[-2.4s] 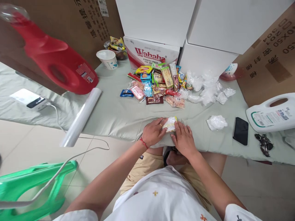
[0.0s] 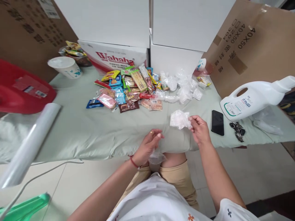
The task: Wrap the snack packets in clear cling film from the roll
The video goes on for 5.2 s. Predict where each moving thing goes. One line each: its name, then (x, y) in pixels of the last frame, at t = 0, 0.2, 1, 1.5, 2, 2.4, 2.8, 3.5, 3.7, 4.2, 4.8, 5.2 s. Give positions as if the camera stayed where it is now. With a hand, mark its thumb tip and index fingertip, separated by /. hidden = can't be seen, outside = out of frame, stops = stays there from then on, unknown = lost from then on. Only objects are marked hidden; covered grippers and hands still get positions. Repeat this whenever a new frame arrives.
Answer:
clear cling film sheet: (180, 119) (164, 129) (143, 127) (157, 134) (158, 139) (155, 142) (158, 142) (156, 146) (161, 150) (151, 142) (145, 141) (146, 142)
left hand: (161, 134)/(162, 133) (167, 133)/(165, 133) (142, 128)/(142, 130) (151, 142)/(153, 143) (153, 144)/(153, 147) (150, 140)/(150, 143) (149, 144)/(150, 146) (146, 149)/(141, 138) (153, 147)/(152, 146) (129, 147)/(130, 147) (115, 133)/(113, 135) (121, 132)/(117, 133)
right hand: (190, 118)/(190, 120) (171, 127)/(171, 129) (181, 143)/(177, 153) (160, 145)/(156, 145) (156, 150)/(161, 151) (153, 152)/(159, 154) (170, 138)/(166, 136) (161, 141)/(165, 144) (162, 141)/(164, 145) (172, 140)/(174, 143) (171, 165)/(169, 166) (162, 144)/(162, 132)

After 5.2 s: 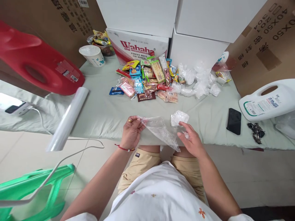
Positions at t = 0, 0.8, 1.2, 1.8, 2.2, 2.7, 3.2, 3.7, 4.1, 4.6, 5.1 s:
clear cling film sheet: (161, 131) (152, 131) (150, 138) (148, 136) (158, 135) (158, 132) (161, 132) (148, 133) (151, 127) (152, 127) (157, 126)
folded cling film piece: (179, 118) (179, 118) (179, 118) (179, 118) (179, 118) (179, 118) (179, 118) (179, 118) (179, 118) (189, 114) (205, 103)
left hand: (143, 118)/(137, 119) (126, 120)/(119, 119) (118, 142)/(114, 146) (160, 148)/(157, 153) (146, 151)/(141, 154) (150, 136)/(153, 137) (150, 130)/(154, 123) (127, 134)/(133, 127) (127, 134)/(133, 125) (134, 128)/(138, 124) (151, 117)/(153, 109)
right hand: (179, 134)/(178, 123) (168, 150)/(164, 148) (172, 154)/(168, 145) (169, 142)/(168, 144) (184, 125)/(187, 129) (181, 128)/(182, 132) (175, 135)/(182, 122) (164, 116)/(164, 118) (160, 109)/(161, 112) (179, 116)/(177, 117) (175, 101)/(175, 95)

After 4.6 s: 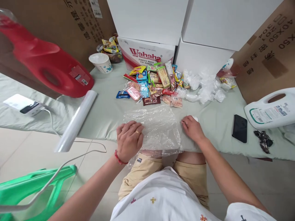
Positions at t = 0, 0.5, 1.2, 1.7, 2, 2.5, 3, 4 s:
folded cling film piece: (195, 119) (212, 109) stops
pink snack packet with barcode: (176, 102) (178, 102) (195, 112) (161, 122) (161, 122) (161, 122) (160, 122) (156, 124)
pink-orange snack packet: (166, 99) (166, 99) (166, 99) (166, 99) (166, 99) (178, 98) (162, 123) (158, 125)
left hand: (140, 131)/(144, 127) (156, 121)/(158, 113) (154, 118)/(156, 111) (153, 117)/(155, 110) unknown
right hand: (184, 121)/(182, 122) (180, 106)/(180, 100) (190, 114)/(195, 108) (167, 106)/(167, 108) (163, 101)/(170, 94) (175, 103)/(179, 95) (163, 128)/(159, 117) (156, 130)/(157, 120)

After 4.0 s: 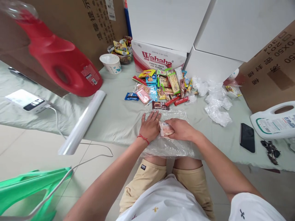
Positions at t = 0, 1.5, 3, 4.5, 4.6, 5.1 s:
clear cling film sheet: (170, 136) (166, 140) (166, 134) (160, 130) stops
left hand: (159, 121)/(162, 114) (154, 145)/(161, 137) (156, 138)/(163, 138) (148, 127)/(145, 126) (148, 127)/(145, 129) (147, 127)/(143, 130)
right hand: (166, 135)/(166, 124) (182, 143)/(177, 142) (177, 138)/(172, 139) (165, 123)/(164, 120) (173, 121)/(171, 118) (158, 130)/(155, 124)

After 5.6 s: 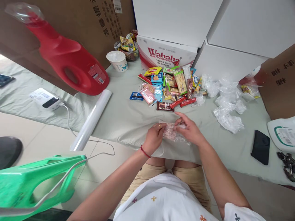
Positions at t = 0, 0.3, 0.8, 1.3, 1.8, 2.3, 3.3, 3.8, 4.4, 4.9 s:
clear cling film sheet: (174, 133) (178, 132) (177, 131) (175, 131) (166, 131) (168, 129) (184, 144) (196, 139) (264, 105) (261, 91)
folded cling film piece: (233, 123) (233, 123) (233, 123) (233, 123) (233, 123) (233, 123) (233, 123) (233, 123) (233, 123) (219, 123)
pink snack packet with barcode: (171, 131) (173, 131) (171, 131) (169, 130) (166, 131) (168, 129) (184, 144) (197, 139) (264, 105) (261, 91)
left hand: (163, 129)/(168, 127) (168, 131)/(168, 128) (168, 130)/(165, 124) (167, 130)/(163, 124) (165, 129)/(162, 126) (166, 126)/(160, 127) (187, 146)/(184, 139) (195, 134)/(182, 126) (176, 136)/(170, 134) (168, 139)/(163, 139)
right hand: (175, 127)/(174, 114) (189, 120)/(189, 120) (201, 125)/(201, 127) (187, 131)/(190, 125) (170, 134)/(165, 128) (161, 141)/(159, 130) (183, 145)/(180, 140) (218, 129)/(212, 117) (270, 100)/(264, 105) (228, 116)/(224, 117)

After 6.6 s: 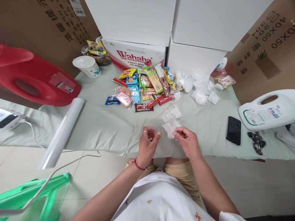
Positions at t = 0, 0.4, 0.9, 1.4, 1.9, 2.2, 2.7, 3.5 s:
folded cling film piece: (171, 128) (169, 130) (151, 140) (143, 138) (141, 138) (142, 140) (151, 144) (151, 137)
crumpled cling film strip: (171, 114) (171, 114) (171, 114) (167, 120) (172, 115) stops
left hand: (163, 132)/(158, 132) (153, 134)/(153, 139) (153, 141)/(155, 143) (132, 138)/(132, 142) (132, 138)/(133, 142) (133, 139)/(133, 143) (139, 142)/(142, 150) (138, 133)/(135, 145)
right hand: (171, 133)/(172, 134) (173, 133)/(175, 134) (154, 145)/(158, 145) (171, 127)/(175, 121) (158, 131)/(157, 124) (155, 135)/(155, 137) (165, 132)/(167, 134) (170, 134)/(170, 138)

